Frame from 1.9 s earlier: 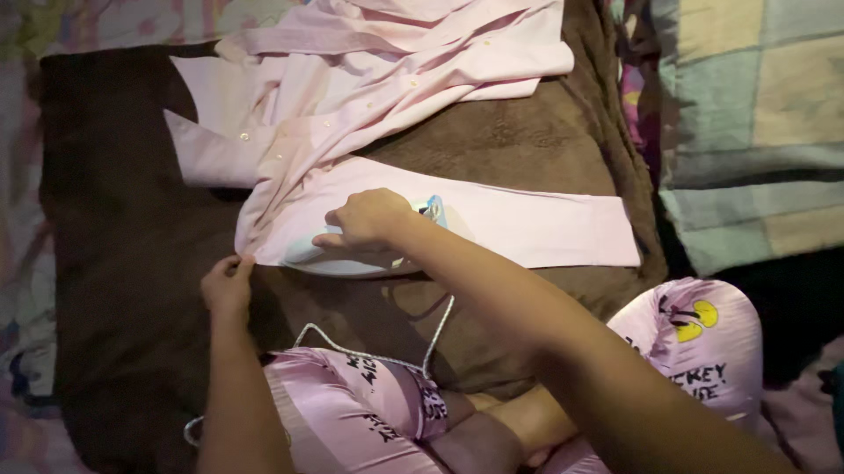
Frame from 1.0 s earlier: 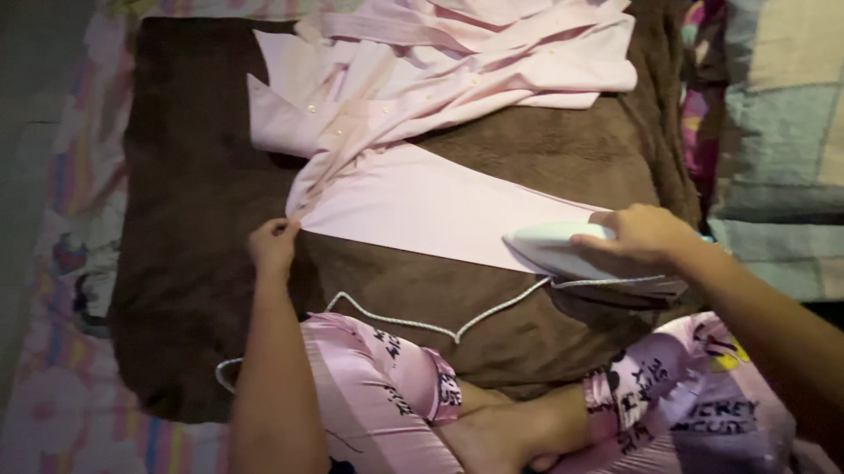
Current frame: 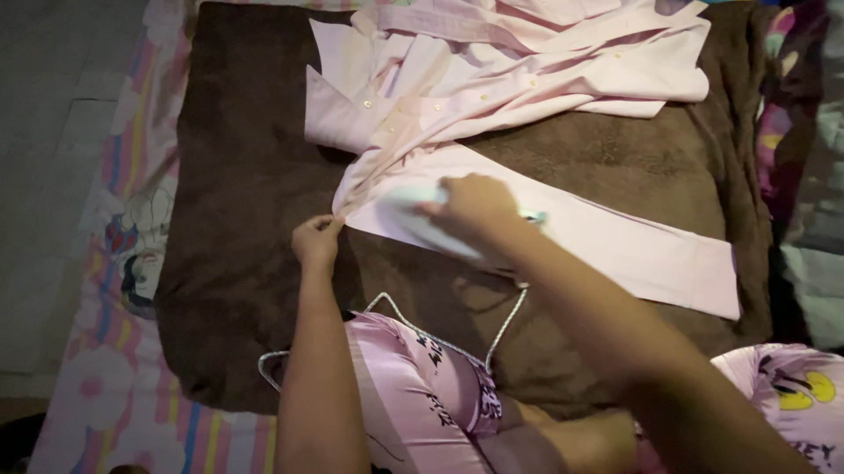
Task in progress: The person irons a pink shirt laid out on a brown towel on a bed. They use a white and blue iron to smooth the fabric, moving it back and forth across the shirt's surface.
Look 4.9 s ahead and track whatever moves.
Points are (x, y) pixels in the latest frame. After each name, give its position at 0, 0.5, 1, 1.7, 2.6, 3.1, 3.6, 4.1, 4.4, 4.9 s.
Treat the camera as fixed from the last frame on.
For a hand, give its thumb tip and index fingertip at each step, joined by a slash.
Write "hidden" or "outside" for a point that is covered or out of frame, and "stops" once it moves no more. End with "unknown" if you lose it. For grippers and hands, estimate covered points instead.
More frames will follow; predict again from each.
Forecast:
white and blue iron: (459, 226) (516, 212) (583, 215) (711, 249) (468, 237) (523, 209) (496, 203) (505, 204) (504, 204) (436, 209)
white braided iron cord: (485, 367) (492, 367) (489, 368) (503, 335) (490, 371) (485, 366) (485, 367) (484, 367) (481, 368) (491, 369)
right hand: (417, 212)/(447, 197) (486, 177)/(515, 177) (549, 184)/(576, 177) (703, 218)/(720, 223) (424, 235)/(453, 220) (489, 176)/(520, 175) (461, 186)/(490, 180) (474, 173)/(502, 175) (471, 178)/(500, 180) (405, 213)/(424, 191)

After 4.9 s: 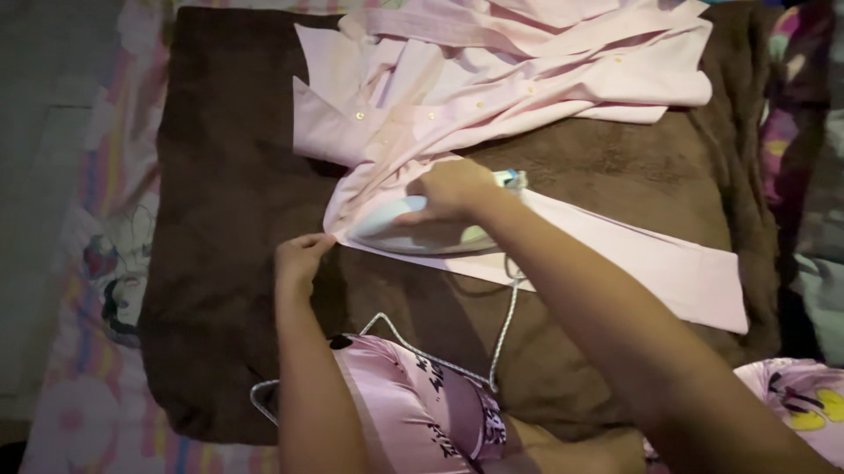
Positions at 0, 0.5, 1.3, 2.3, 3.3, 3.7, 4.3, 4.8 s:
white and blue iron: (429, 220) (415, 223) (573, 285) (570, 279) (491, 218) (487, 221) (499, 222) (522, 227)
left hand: (332, 239)/(327, 238) (329, 240)/(326, 238) (327, 234)/(324, 232) (335, 237)/(328, 240) (328, 234)/(317, 228) (417, 206)/(410, 177) stops
right hand: (398, 225)/(416, 201) (384, 234)/(402, 207) (552, 300)/(558, 273) (554, 294)/(561, 258) (463, 182)/(494, 177) (467, 199)/(462, 171) (472, 186)/(473, 161) (498, 190)/(498, 165)

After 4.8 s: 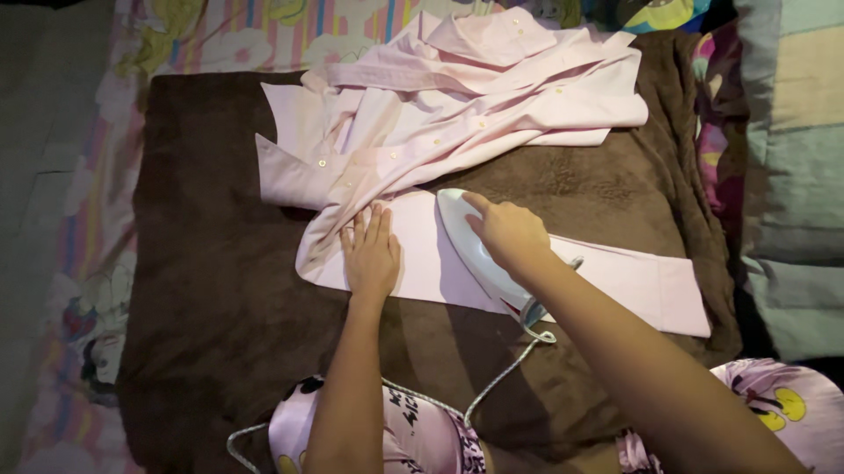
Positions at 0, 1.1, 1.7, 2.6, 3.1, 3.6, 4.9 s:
white and blue iron: (494, 253) (523, 259) (530, 259) (566, 277) (581, 282) (594, 283) (673, 282)
white braided iron cord: (466, 417) (467, 412) (474, 412) (462, 418) (465, 415) (466, 414) (475, 384)
left hand: (393, 237)/(385, 209) (393, 234)/(385, 207) (399, 235)/(389, 208) (423, 243)/(416, 214) stops
right hand: (468, 220)/(467, 195) (502, 227)/(498, 204) (512, 227)/(511, 200) (551, 246)/(551, 220) (564, 251)/(564, 223) (578, 251)/(579, 218) (666, 245)/(673, 214)

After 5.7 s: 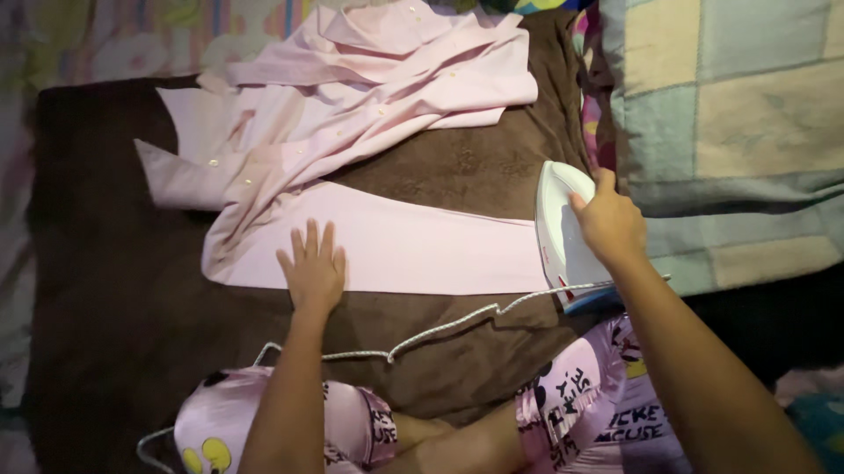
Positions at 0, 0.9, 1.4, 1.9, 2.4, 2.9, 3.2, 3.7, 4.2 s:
white and blue iron: (574, 237) (523, 289) (519, 289) (514, 312) (553, 285) (526, 293) (546, 278) (521, 270) (523, 265)
white braided iron cord: (390, 355) (353, 288) (358, 285) (360, 305) (360, 298) (353, 311) (385, 307) (417, 292) (409, 297)
left hand: (341, 251)/(328, 223) (310, 315)/(309, 310) (316, 313)/(308, 311) (312, 303)/(302, 324) (303, 303)/(294, 320) (301, 312)/(289, 327) (358, 288)/(344, 282) (441, 231)/(440, 201) (429, 236)/(425, 204)
right hand: (572, 196)/(603, 184) (532, 236)/(531, 248) (554, 249)/(546, 256) (530, 253)/(532, 268) (589, 239)/(590, 256) (552, 242)/(554, 254) (595, 228)/(571, 242) (549, 223)/(532, 237) (556, 216)/(546, 233)

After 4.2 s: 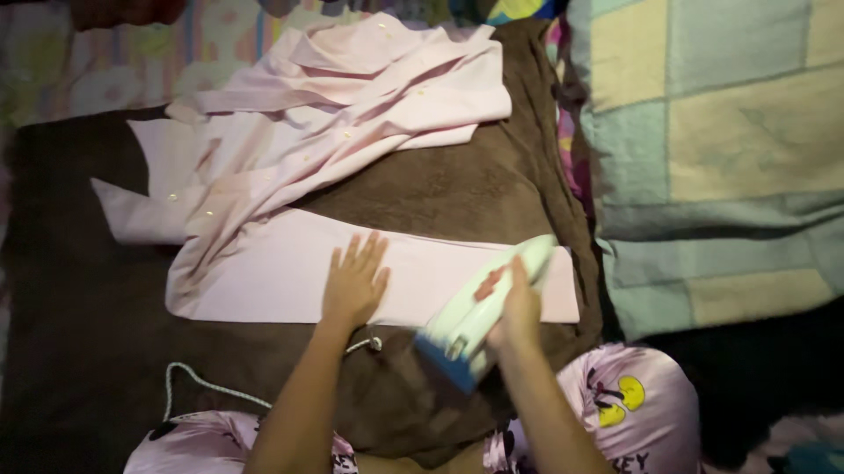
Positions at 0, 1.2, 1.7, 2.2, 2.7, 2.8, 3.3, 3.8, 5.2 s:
white and blue iron: (480, 309) (495, 332) (489, 336) (480, 339) (503, 323) (493, 329) (485, 344) (503, 331) (502, 330)
left hand: (388, 271)/(383, 238) (362, 277)/(353, 245) stops
right hand: (517, 254)/(506, 273) (561, 290)/(535, 302) (563, 302)/(538, 310) (550, 301)/(526, 308) (584, 291)/(558, 295) (570, 292)/(542, 302) (556, 306)/(530, 312) (584, 302)/(556, 305) (560, 280)/(534, 293)

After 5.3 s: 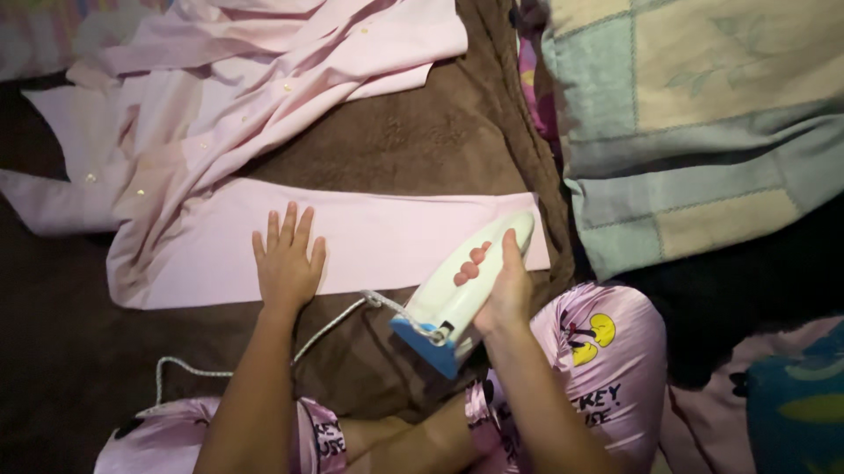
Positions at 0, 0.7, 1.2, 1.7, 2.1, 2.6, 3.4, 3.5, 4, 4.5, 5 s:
white and blue iron: (462, 290) (475, 264) (483, 249) (479, 250) (425, 258) (436, 259) (425, 261) (424, 262) (423, 264) (410, 253) (418, 257)
white braided iron cord: (327, 327) (322, 328) (325, 319) (335, 307) (335, 315) (272, 328) (300, 307) (300, 307) (300, 307) (299, 307) (305, 302)
left hand: (323, 243)/(308, 210) (320, 243)/(306, 212) (308, 255)/(295, 224) (300, 265)/(278, 236) (335, 320)/(326, 312) (265, 334)/(243, 339) (323, 263)/(253, 223) (324, 263)/(254, 223) (325, 263)/(256, 223) (321, 260)/(257, 224) (302, 250)/(263, 223)
right hand: (513, 234)/(489, 248) (543, 202)/(502, 217) (540, 182)/(505, 201) (520, 181)/(488, 204) (439, 189)/(428, 213) (458, 197)/(443, 212) (445, 223)/(434, 228) (444, 225)/(430, 230) (442, 221)/(436, 223) (420, 205)/(420, 213) (432, 209)/(431, 222)

